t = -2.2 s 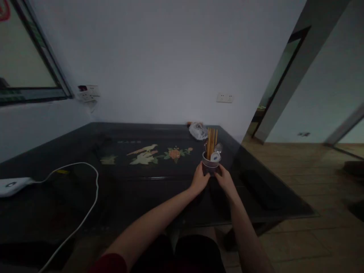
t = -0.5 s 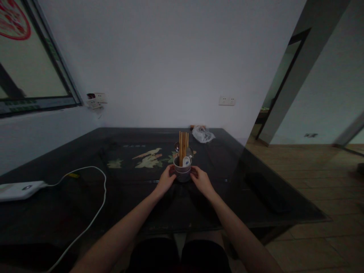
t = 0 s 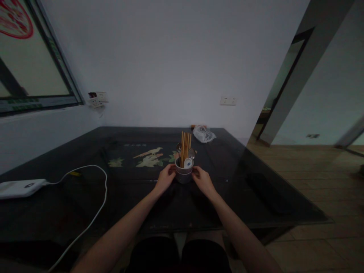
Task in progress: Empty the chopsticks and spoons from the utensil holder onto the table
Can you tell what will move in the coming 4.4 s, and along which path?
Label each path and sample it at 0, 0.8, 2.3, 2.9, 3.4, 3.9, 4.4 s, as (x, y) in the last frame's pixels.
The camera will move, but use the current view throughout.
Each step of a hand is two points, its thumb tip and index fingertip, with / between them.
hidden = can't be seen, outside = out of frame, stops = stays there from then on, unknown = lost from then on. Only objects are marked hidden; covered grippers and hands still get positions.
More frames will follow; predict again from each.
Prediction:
white ceramic soup spoon: (188, 163) (187, 162) (184, 158) (200, 166) (198, 171) stops
left hand: (176, 172)/(178, 168) (174, 172)/(176, 164) (185, 179)/(181, 164) (180, 171)/(173, 154) (176, 153)/(176, 153) (179, 156)/(179, 157) (179, 154)/(178, 155)
right hand: (193, 174)/(190, 170) (201, 159)/(198, 159) (190, 152)/(191, 154) (205, 156)/(205, 157) (200, 160)/(200, 162) stops

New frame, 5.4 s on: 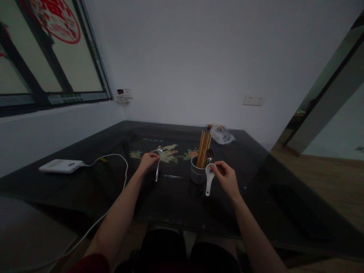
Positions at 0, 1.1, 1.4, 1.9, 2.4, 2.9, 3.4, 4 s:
white ceramic soup spoon: (210, 176) (201, 177) (170, 173) (164, 164) stops
right hand: (211, 167)/(211, 167) (200, 167)/(201, 169) (167, 160)/(169, 162) (166, 154)/(167, 156) (167, 160)/(168, 159) (168, 159)/(170, 157) (170, 163)/(170, 162) (187, 176)/(187, 185)

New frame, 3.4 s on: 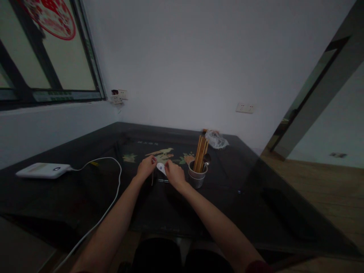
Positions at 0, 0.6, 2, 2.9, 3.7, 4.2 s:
wide metal spoon: (207, 159) (207, 159) (210, 160) (212, 156) (150, 166) (148, 170)
left hand: (156, 162)/(156, 161) (162, 160)/(162, 163) (204, 166)/(201, 168) (204, 154)/(203, 155) (145, 164)/(144, 166) (146, 166)/(143, 168)
right hand: (166, 167)/(166, 167) (185, 181)/(185, 190) (210, 164)/(207, 166) (209, 166)/(206, 168) stops

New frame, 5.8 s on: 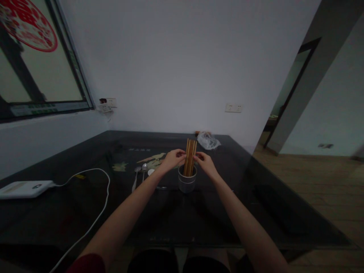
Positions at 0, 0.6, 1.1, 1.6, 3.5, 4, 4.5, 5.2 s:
bunch of wooden chopsticks: (190, 158) (189, 159) (188, 156) (179, 138) (143, 182) (141, 182) (143, 182) (147, 184)
left hand: (186, 156)/(186, 155) (189, 157)/(188, 157) (188, 153)/(188, 154) (184, 136)/(183, 134) (145, 168)/(146, 166) (142, 168)/(142, 167) (149, 170)/(150, 169) (150, 174)/(153, 170)
right hand: (193, 157)/(193, 155) (190, 159)/(189, 160) (189, 157)/(188, 158) (185, 140)/(184, 140) unknown

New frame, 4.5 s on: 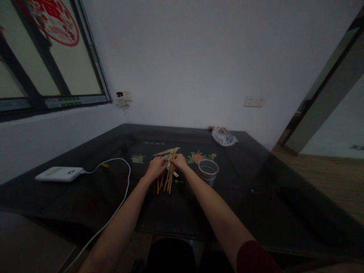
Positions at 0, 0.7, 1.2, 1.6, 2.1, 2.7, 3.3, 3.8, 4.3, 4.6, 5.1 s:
gray utensil holder cup: (208, 173) (208, 173) (208, 173) (208, 173) (208, 173) (208, 173) (207, 174) (194, 170) (178, 167) (179, 156) (149, 157)
left hand: (167, 163)/(168, 162) (167, 167)/(170, 164) (166, 167)/(170, 163) (165, 165)/(168, 161) (164, 163)/(167, 159) (163, 160)/(166, 157) (197, 179)/(200, 171) (183, 172)/(188, 169) (169, 166)/(174, 165) (169, 164)/(173, 156) (152, 168)/(146, 158)

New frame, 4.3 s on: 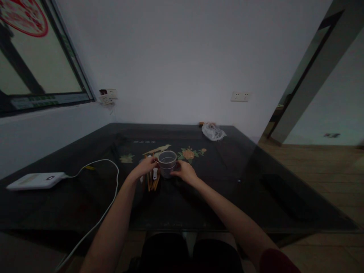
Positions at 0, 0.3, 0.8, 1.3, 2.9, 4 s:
gray utensil holder cup: (167, 164) (167, 153) (136, 156) (128, 164) hidden (136, 162)
left hand: (158, 163)/(164, 163) (158, 162)/(162, 153) (140, 167)/(134, 157) (133, 170)/(124, 164) unknown
right hand: (171, 174)/(175, 165) (168, 164)/(173, 156) (137, 165)/(145, 160) (139, 171)/(142, 167) (170, 164)/(167, 163) (201, 178)/(198, 179)

